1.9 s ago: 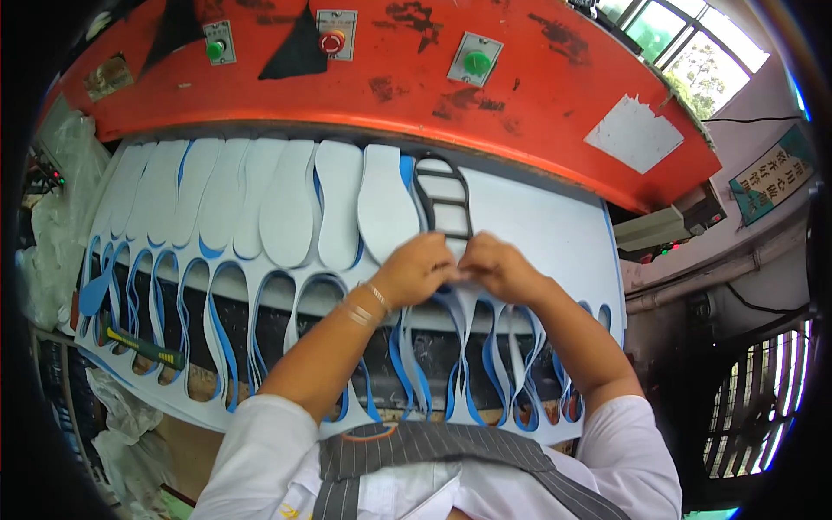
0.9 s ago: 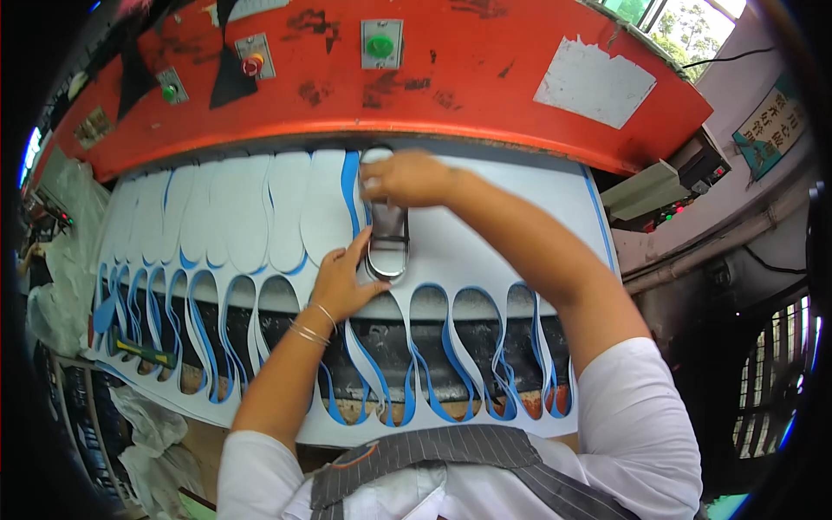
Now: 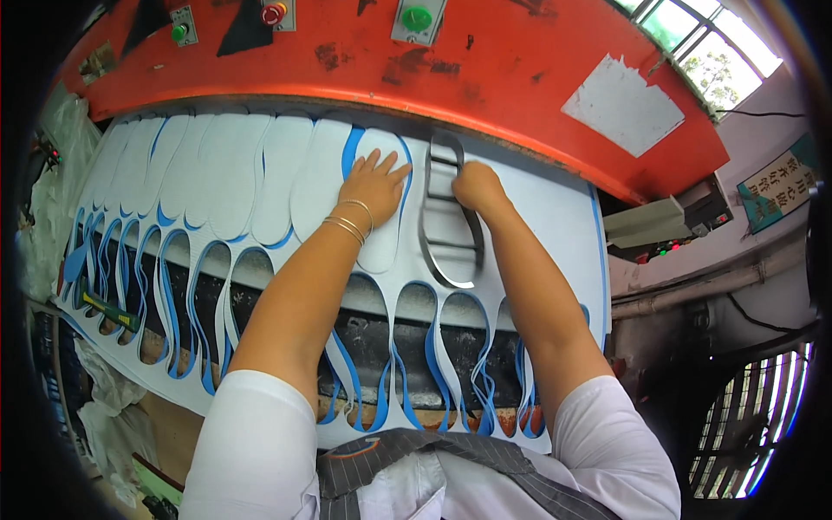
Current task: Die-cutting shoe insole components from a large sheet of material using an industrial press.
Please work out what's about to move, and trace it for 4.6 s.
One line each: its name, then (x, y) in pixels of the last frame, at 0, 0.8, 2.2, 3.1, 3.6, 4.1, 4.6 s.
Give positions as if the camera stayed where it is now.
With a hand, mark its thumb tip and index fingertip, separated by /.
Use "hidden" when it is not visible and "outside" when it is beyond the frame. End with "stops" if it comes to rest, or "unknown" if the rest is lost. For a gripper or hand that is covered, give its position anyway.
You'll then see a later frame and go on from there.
metal insole-shaped cutting die: (450, 211) (430, 215) hidden (441, 232) (434, 231) (468, 243) (481, 263)
white and blue layered material sheet: (331, 266) (333, 264) (340, 266) (359, 303) stops
left hand: (398, 189)/(405, 168) (386, 245)/(395, 222) (404, 384)/(380, 373) (423, 324)/(417, 313) (433, 323)/(424, 311) (446, 325)/(408, 258) (438, 214)/(440, 194)
right hand: (459, 182)/(462, 180) (427, 287)/(444, 233) (430, 397)/(460, 369) (440, 328)/(449, 316) (437, 242)/(409, 217) (438, 207)/(432, 202) (508, 241)/(506, 236)

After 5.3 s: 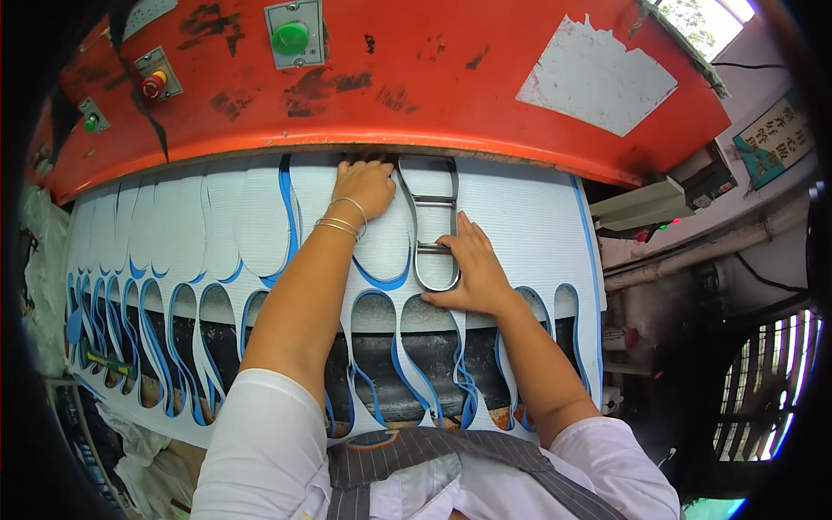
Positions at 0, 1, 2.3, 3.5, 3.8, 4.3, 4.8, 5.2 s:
metal insole-shaped cutting die: (433, 221) hidden (435, 238) (411, 203) (490, 166) (464, 199) (458, 204) (435, 196)
white and blue layered material sheet: (331, 289) (308, 279) (308, 279) (308, 279) (308, 279) (308, 279) (308, 279) (305, 253)
left hand: (386, 181)/(387, 172) (122, 206)/(124, 189) (435, 325)/(435, 313) (422, 260)/(408, 229) (429, 263)/(404, 234) (425, 184)/(427, 163) (412, 180)/(403, 157) (395, 193)/(389, 180)
right hand: (426, 298)/(441, 240) (351, 204)/(385, 185) (452, 317)/(452, 307) (408, 216)/(399, 212) (471, 151)/(464, 147) (462, 167)/(473, 158) (456, 268)/(471, 222) (434, 249)/(448, 197)

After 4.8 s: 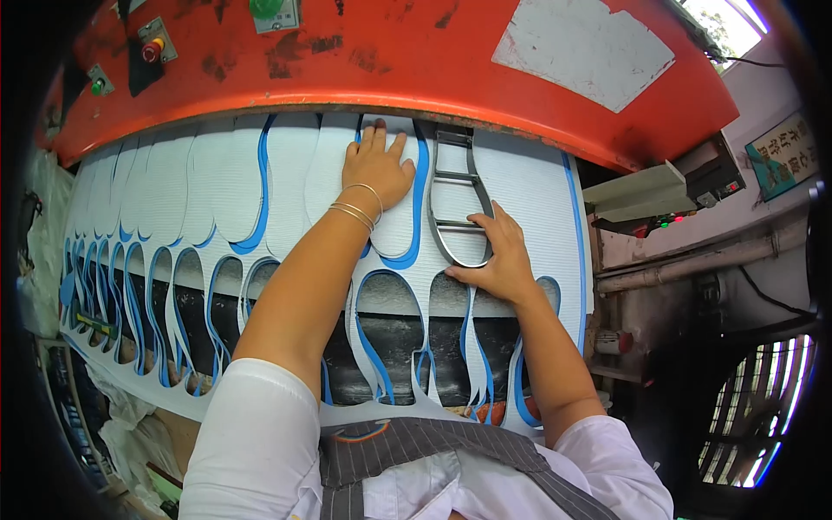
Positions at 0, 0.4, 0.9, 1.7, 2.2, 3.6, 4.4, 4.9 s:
metal insole-shaped cutting die: (459, 195) (430, 184) hidden hidden (657, 186) (425, 156) (429, 161) (435, 164)
white and blue layered material sheet: (325, 263) (268, 244) (224, 199) (302, 243) (322, 255) stops
left hand: (404, 160)/(396, 132) (380, 177)/(375, 161) (64, 148)/(56, 135) (375, 322)/(358, 323) (398, 399)/(372, 402) (417, 253)/(415, 244) (435, 260)/(431, 251) (454, 235)/(442, 199)
right hand: (451, 272)/(473, 217) (424, 249)/(447, 185) (203, 26)/outside (382, 352)/(394, 321) unknown

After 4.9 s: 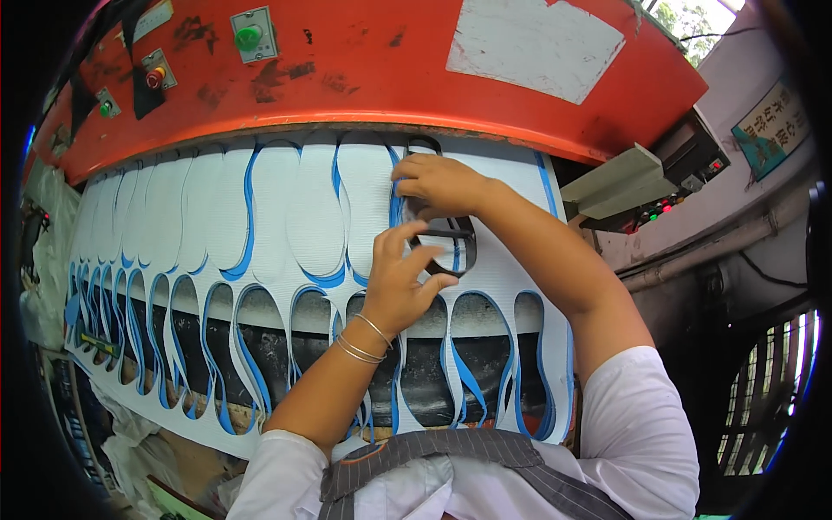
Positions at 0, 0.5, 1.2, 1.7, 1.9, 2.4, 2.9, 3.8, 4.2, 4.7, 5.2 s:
metal insole-shaped cutting die: (439, 211) (589, 154) (478, 213) (479, 212) (482, 231) (488, 191) (491, 206) (494, 233) (486, 265) (491, 266) (493, 285)
white and blue layered material sheet: (318, 283) (318, 283) (318, 283) (340, 282) (307, 279) (286, 271) (304, 265) (318, 275) (307, 331) stops
left hand: (452, 276)/(442, 247) (442, 280)/(404, 250) (429, 180)/(432, 158) (431, 175)/(428, 163) (396, 209)/(400, 203) (72, 171)/(62, 155) (341, 340)/(347, 330) (432, 349)/(409, 344) (460, 344)/(454, 336) (472, 358)/(469, 355) (479, 357)/(477, 355)
right hand: (426, 209)/(402, 195) (563, 132)/(560, 110) (483, 241)/(493, 198) (471, 288)/(484, 229) (481, 287)/(505, 225) (215, 88)/(237, 67) (395, 363)/(408, 346) (483, 293)/(486, 275) (474, 346)/(476, 336) (482, 358)/(486, 352) (486, 362)/(489, 353)

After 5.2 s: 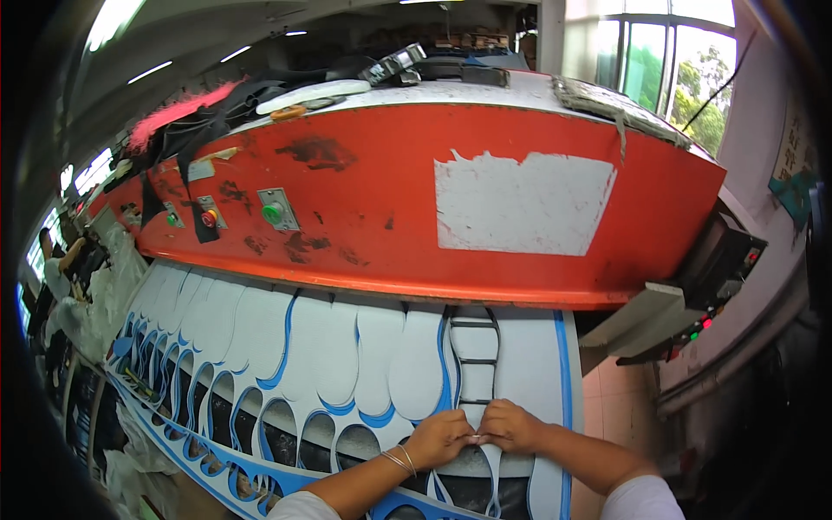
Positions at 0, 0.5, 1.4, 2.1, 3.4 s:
metal insole-shaped cutting die: (476, 370) (496, 373) (526, 360) (474, 384) (474, 384)
white and blue layered material sheet: (338, 403) (338, 403) (338, 403) (338, 403) (362, 385)
green and yellow hammer: (140, 389) (140, 389) (145, 387) (111, 358) (537, 459)
left hand: (474, 438)/(472, 436) (505, 441)/(497, 439) (177, 390)/(173, 395) (264, 424)/(239, 388) outside/(419, 510)
right hand: (479, 443)/(482, 435) (508, 448)/(514, 438) (556, 412)/(554, 396) (270, 430)/(289, 379) (539, 462)/(552, 454)

